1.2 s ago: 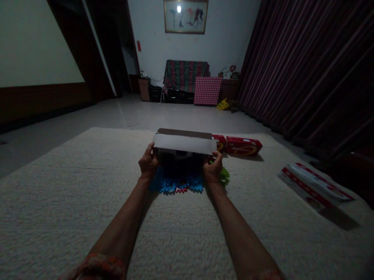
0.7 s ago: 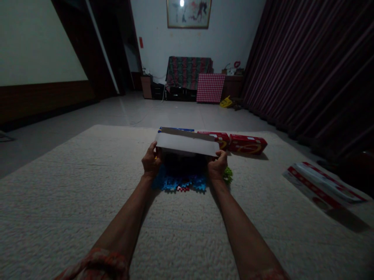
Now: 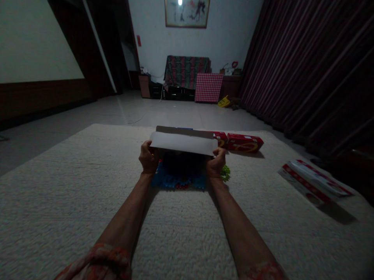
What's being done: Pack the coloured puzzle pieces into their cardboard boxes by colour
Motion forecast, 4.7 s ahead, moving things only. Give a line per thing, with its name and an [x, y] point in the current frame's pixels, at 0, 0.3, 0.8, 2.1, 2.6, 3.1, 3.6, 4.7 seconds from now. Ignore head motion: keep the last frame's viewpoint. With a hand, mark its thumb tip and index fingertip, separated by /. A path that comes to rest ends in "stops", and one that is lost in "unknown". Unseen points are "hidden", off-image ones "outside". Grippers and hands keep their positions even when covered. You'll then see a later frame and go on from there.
red and lime-green cardboard box: [183, 148] [184, 144] [183, 138] [181, 214] [178, 220] [177, 215] stops
white paper box liner: hidden hidden [185, 155] [181, 215] [178, 221] [184, 219] [185, 222] [188, 221]
left hand: [154, 148]/[151, 141] [153, 147]/[149, 141] [152, 138]/[149, 131] [138, 201]/[140, 201] [147, 194]/[150, 184] [179, 224]/[190, 208] [183, 230]/[193, 220] [179, 226]/[193, 219]
right hand: [209, 152]/[215, 152] [211, 149]/[217, 150] [211, 144]/[216, 140] [215, 205]/[223, 208] [217, 202]/[212, 203] [208, 208]/[207, 208] [210, 212]/[208, 220] [215, 202]/[208, 206]

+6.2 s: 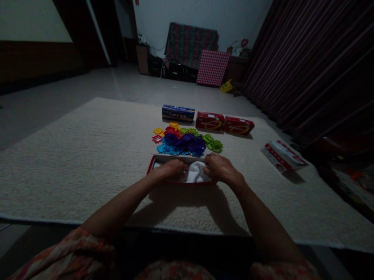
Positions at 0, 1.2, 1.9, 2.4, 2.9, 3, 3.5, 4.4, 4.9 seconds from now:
white paper box liner: [188, 173] [190, 175] [183, 174] [189, 176] [187, 179] [183, 179] stops
left hand: [182, 173]/[186, 173] [193, 173]/[197, 177] [199, 181]/[208, 182] [202, 175]/[210, 178] [195, 172]/[207, 175] [186, 163]/[196, 165] [158, 154]/[160, 146] [157, 152]/[152, 146] [158, 153]/[154, 143]
right hand: [207, 167]/[207, 165] [206, 161]/[206, 162] [211, 167]/[210, 161] [214, 165]/[211, 160] [210, 166]/[209, 157] [210, 166]/[209, 157] [210, 167]/[207, 158] [203, 170]/[211, 152] [211, 170]/[209, 152]

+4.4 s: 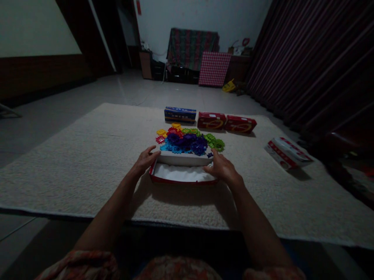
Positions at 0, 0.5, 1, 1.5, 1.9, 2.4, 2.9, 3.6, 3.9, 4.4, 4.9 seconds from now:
left hand: [160, 151]/[156, 146] [161, 152]/[157, 143] [160, 153]/[155, 139] [160, 153]/[158, 140] [160, 154]/[158, 143] [160, 154]/[160, 146] [148, 153]/[157, 151] [155, 162]/[155, 157] [154, 163]/[155, 159] [152, 171]/[158, 155] [158, 170]/[160, 158]
right hand: [204, 168]/[212, 150] [213, 168]/[210, 151] [206, 165]/[216, 140] [206, 165]/[215, 145] [211, 165]/[215, 146] [210, 151]/[210, 142] [214, 150]/[207, 148] [210, 160]/[208, 154] [214, 161]/[208, 157] [206, 176]/[203, 159] [206, 169]/[204, 157]

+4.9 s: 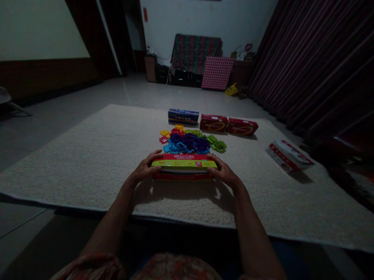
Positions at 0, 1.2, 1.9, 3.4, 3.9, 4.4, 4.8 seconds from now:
red and lime-green cardboard box: [183, 166] [186, 166] [184, 157] [152, 112] stops
left hand: [162, 168]/[164, 157] [168, 171]/[168, 160] [164, 163]/[170, 151] [145, 126]/[138, 121] [154, 122]/[147, 121] [169, 124]/[168, 124] [183, 126]/[182, 126]
right hand: [207, 168]/[205, 157] [207, 166]/[205, 161] [217, 153]/[213, 148] unknown

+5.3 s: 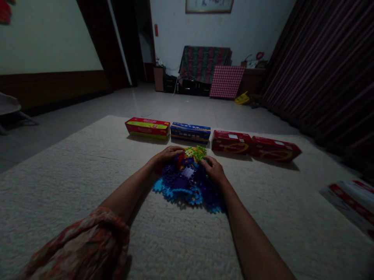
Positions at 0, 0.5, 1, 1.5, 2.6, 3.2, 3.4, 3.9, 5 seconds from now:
pile of coloured puzzle pieces: [189, 179] [181, 180] [182, 186] [189, 200] [150, 187] [150, 181] [151, 181] [148, 183] [118, 186]
left hand: [184, 152]/[185, 153] [178, 146]/[179, 146] [188, 153]/[189, 154] [197, 169]/[200, 167] [161, 177]/[167, 169] [208, 166]/[206, 157] [196, 164]/[193, 159] [164, 159]/[162, 155] [168, 176]/[165, 172]
right hand: [201, 160]/[201, 158] [194, 148]/[194, 148] [188, 154]/[188, 156] [232, 174]/[227, 171] [177, 173]/[174, 169] [225, 172]/[219, 170] stops

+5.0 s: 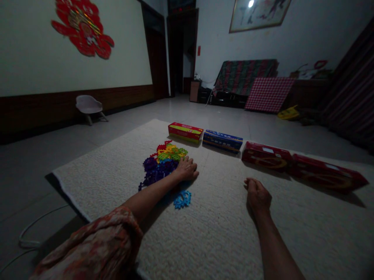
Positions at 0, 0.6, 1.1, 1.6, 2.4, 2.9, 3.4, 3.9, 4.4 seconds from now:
pile of coloured puzzle pieces: [165, 167] [155, 164] [153, 160] [153, 161] [147, 169] [147, 172] [147, 170] [140, 165] [135, 161]
left hand: [198, 173]/[195, 169] [172, 157]/[170, 157] [188, 151]/[188, 146] [174, 148]/[170, 145] [180, 194]/[184, 183] [185, 205]/[188, 192] [178, 202]/[183, 192] [158, 187]/[163, 178] [147, 178]/[158, 171]
right hand: [250, 181]/[245, 179] [249, 181]/[245, 180] [248, 181]/[245, 180] [249, 181]/[246, 182] [233, 196]/[230, 190] [227, 202]/[223, 199] [227, 203]/[223, 199] [225, 203]/[223, 199] [212, 187]/[212, 182]

